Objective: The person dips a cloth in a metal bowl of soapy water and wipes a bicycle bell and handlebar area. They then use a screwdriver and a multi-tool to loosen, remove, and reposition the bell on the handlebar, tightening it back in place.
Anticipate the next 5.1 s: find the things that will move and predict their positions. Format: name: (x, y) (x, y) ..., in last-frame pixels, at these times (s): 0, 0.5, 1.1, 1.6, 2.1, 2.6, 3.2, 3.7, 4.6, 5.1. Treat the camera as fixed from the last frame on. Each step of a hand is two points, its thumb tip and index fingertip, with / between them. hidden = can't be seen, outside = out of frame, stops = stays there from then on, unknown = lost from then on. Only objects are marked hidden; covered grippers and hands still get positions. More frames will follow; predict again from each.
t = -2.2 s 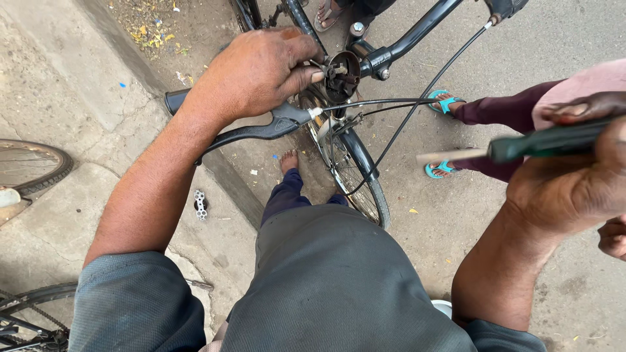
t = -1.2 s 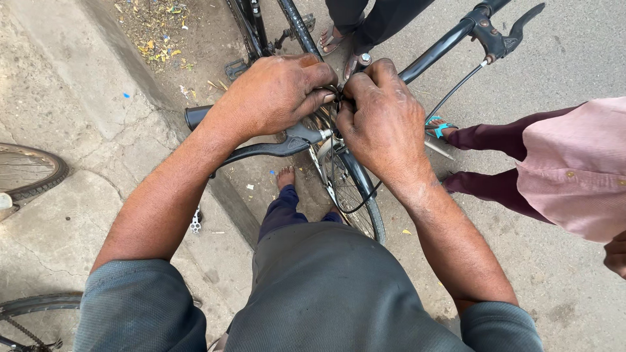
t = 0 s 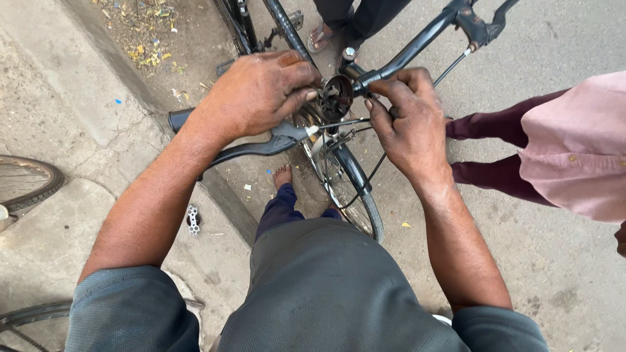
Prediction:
green-handled screwdriver: (395, 112) (383, 109) hidden hidden hidden (408, 125) (406, 120) (421, 127) (400, 100) (395, 103)
small metal bell striker: (330, 93) (330, 96) (315, 68) (307, 70) (319, 69) (336, 65) stops
left hand: (311, 96)/(312, 79) (307, 98)/(307, 87) (297, 74)/(298, 64) (293, 73)/(293, 65) (302, 75)/(303, 63) (324, 70)/(320, 60) (333, 62)/(328, 57) (332, 63)/(324, 58) (338, 61)/(328, 56) (337, 62)/(326, 56)
right hand: (371, 106)/(373, 88) (359, 105)/(361, 87) (348, 99)/(350, 90) (334, 91)/(347, 88) (353, 90)/(359, 90) (365, 82)/(365, 84) (367, 88)/(369, 85) (379, 83)/(385, 79) (369, 111)/(375, 86) (366, 121)/(370, 85)

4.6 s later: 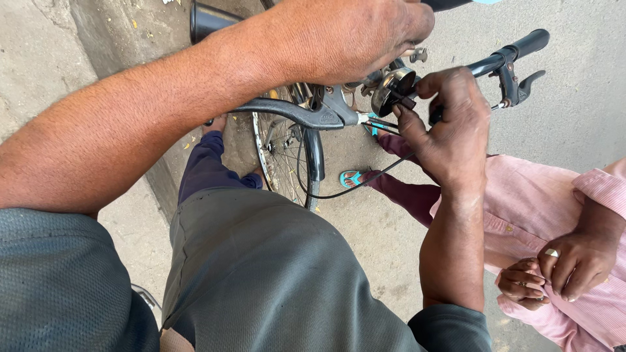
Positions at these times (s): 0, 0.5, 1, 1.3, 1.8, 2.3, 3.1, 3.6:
green-handled screwdriver: (436, 115) (428, 115) (443, 102) (438, 144) (449, 144) (441, 149) (453, 147) (464, 145)
small metal bell striker: (416, 54) (414, 53) (414, 53) (416, 53) (423, 52) (428, 61) (445, 64) (445, 72)
left hand: (414, 47)/(405, 35) (413, 47)/(403, 33) (414, 48)/(406, 33) (418, 50)/(403, 34) (423, 48)/(410, 33) (422, 45)/(427, 34) (444, 54)/(449, 32) (440, 60)/(438, 49)
right hand: (398, 111)/(422, 91) (389, 118)/(415, 85) (414, 91)/(425, 87) (413, 91)/(422, 91) (415, 92)/(420, 89) (430, 87)/(431, 98) (440, 91)/(443, 104) (489, 77)/(486, 88)

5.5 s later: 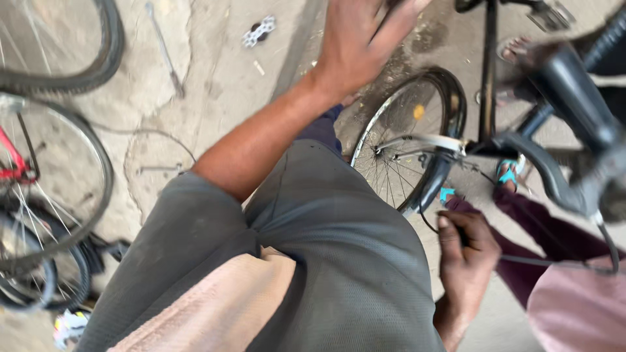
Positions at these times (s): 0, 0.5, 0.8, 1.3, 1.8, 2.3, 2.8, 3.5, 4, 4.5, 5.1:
green-handled screwdriver: hidden (408, 149) (391, 158) (374, 180) (359, 189) (363, 193) (363, 193) (365, 193) (360, 197) (361, 201) (356, 202)
small metal bell striker: hidden (429, 75) (412, 89) (380, 144) hidden hidden hidden hidden hidden (364, 178) (359, 179)
left hand: (406, 14)/(401, 8) (413, 89)/(414, 74) (400, 117)/(399, 89) (369, 149)/(369, 118) (276, 82)/(251, 72) (270, 67)/(250, 53) (271, 61)/(267, 57) (281, 70)/(267, 58) (275, 60)/(272, 58) (270, 73)/(265, 66) (269, 73)/(265, 65)
right hand: (445, 218)/(447, 214) (415, 103)/(422, 91) (405, 106)/(412, 102) (390, 142)/(393, 142) (368, 163)/(373, 161) (369, 172)/(371, 170) (369, 172)/(370, 171) (369, 172)/(370, 171) (362, 176)/(362, 175) (365, 182)/(366, 180) (360, 182)/(361, 181)

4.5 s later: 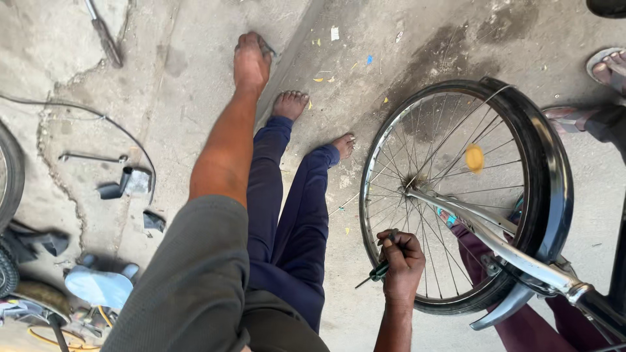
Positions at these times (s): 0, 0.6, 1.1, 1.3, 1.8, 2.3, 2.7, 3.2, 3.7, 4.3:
green-handled screwdriver: (379, 271) (372, 270) (367, 271) (366, 267) (376, 270) (427, 342) outside outside outside hidden
small metal bell striker: (387, 238) (380, 235) (378, 235) (377, 233) (406, 248) (467, 280) (489, 308) (506, 340) (555, 335) (616, 158)
thin shiny metal strip: (268, 48) hidden hidden hidden (354, 142) (473, 298) outside (514, 339) (562, 344) hidden
left hand: (269, 46)/(264, 32) (268, 42)/(262, 28) (269, 47)/(259, 22) (271, 45)/(264, 31) (343, 141)/(347, 135) (444, 272)/(457, 260) (491, 327)/(506, 308) (495, 334)/(530, 328) (530, 302)/(545, 295) (606, 119)/(591, 127)
right hand: (387, 242)/(390, 241) (380, 241)/(382, 240) (374, 242)/(377, 240) (373, 238)/(376, 238) (392, 231)/(397, 224) (466, 295)/(470, 285) (491, 325)/(492, 315) (505, 348)/(493, 323) outside/(542, 326) (622, 208)/outside

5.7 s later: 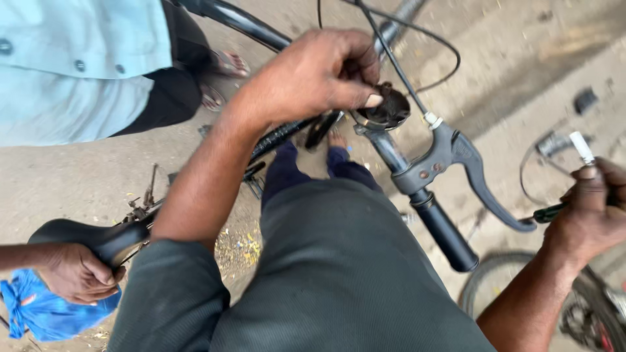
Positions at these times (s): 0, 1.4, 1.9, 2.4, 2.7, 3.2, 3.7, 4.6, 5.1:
green-handled screwdriver: (550, 212) (532, 179) (530, 182) (528, 185) hidden hidden hidden (539, 174) (588, 57)
small metal bell striker: (381, 94) (398, 108) (400, 110) (405, 112) (404, 112) (404, 114) (402, 113) (408, 105) (402, 102)
left hand: (371, 100)/(364, 80) (384, 103)/(382, 93) (389, 105)/(388, 94) (395, 107)/(385, 96) (393, 108)/(385, 98) (393, 108)/(389, 98) (388, 109)/(390, 98) (397, 104)/(393, 88) (376, 95)/(385, 85)
right hand: (589, 179)/(591, 172) (411, 143)/(411, 118) (404, 150)/(413, 121) (403, 148)/(412, 127) (405, 153)/(414, 129) (400, 143)/(408, 129) (402, 145)/(415, 130) (407, 126)/(410, 125) (383, 84)/(392, 72)

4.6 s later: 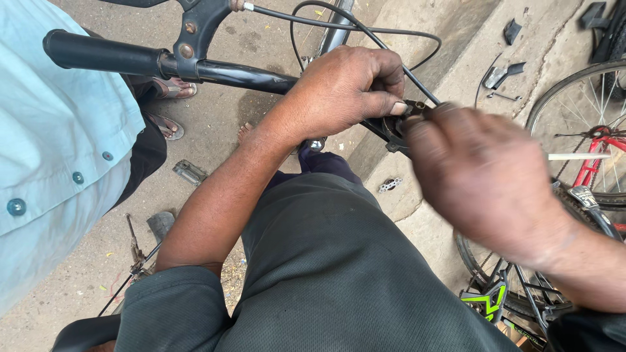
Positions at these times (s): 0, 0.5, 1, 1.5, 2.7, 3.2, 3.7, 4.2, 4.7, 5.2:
green-handled screwdriver: (562, 156) (580, 49) (528, 143) hidden (468, 177) (473, 178) hidden hidden hidden hidden
small metal bell striker: (409, 108) (403, 106) (397, 104) (396, 115) (383, 166) (386, 169) (403, 171) (418, 168) (414, 167) (412, 170)
left hand: (400, 109)/(389, 93) (370, 101)/(374, 89) (386, 108)/(403, 80) (386, 117)/(393, 94) (372, 179)/(383, 153) (377, 185)/(385, 156) (395, 194)/(391, 161) (412, 196)/(391, 166) (411, 194)/(381, 168) (411, 198)/(379, 170)
right hand: (426, 133)/(428, 132) (389, 97)/(394, 83) (412, 153)/(406, 140) (416, 141)/(417, 132) (379, 196)/(373, 178) (372, 204)/(382, 184) (416, 199)/(421, 182) (433, 184)/(451, 185) (432, 184)/(444, 183) (427, 190)/(440, 189)

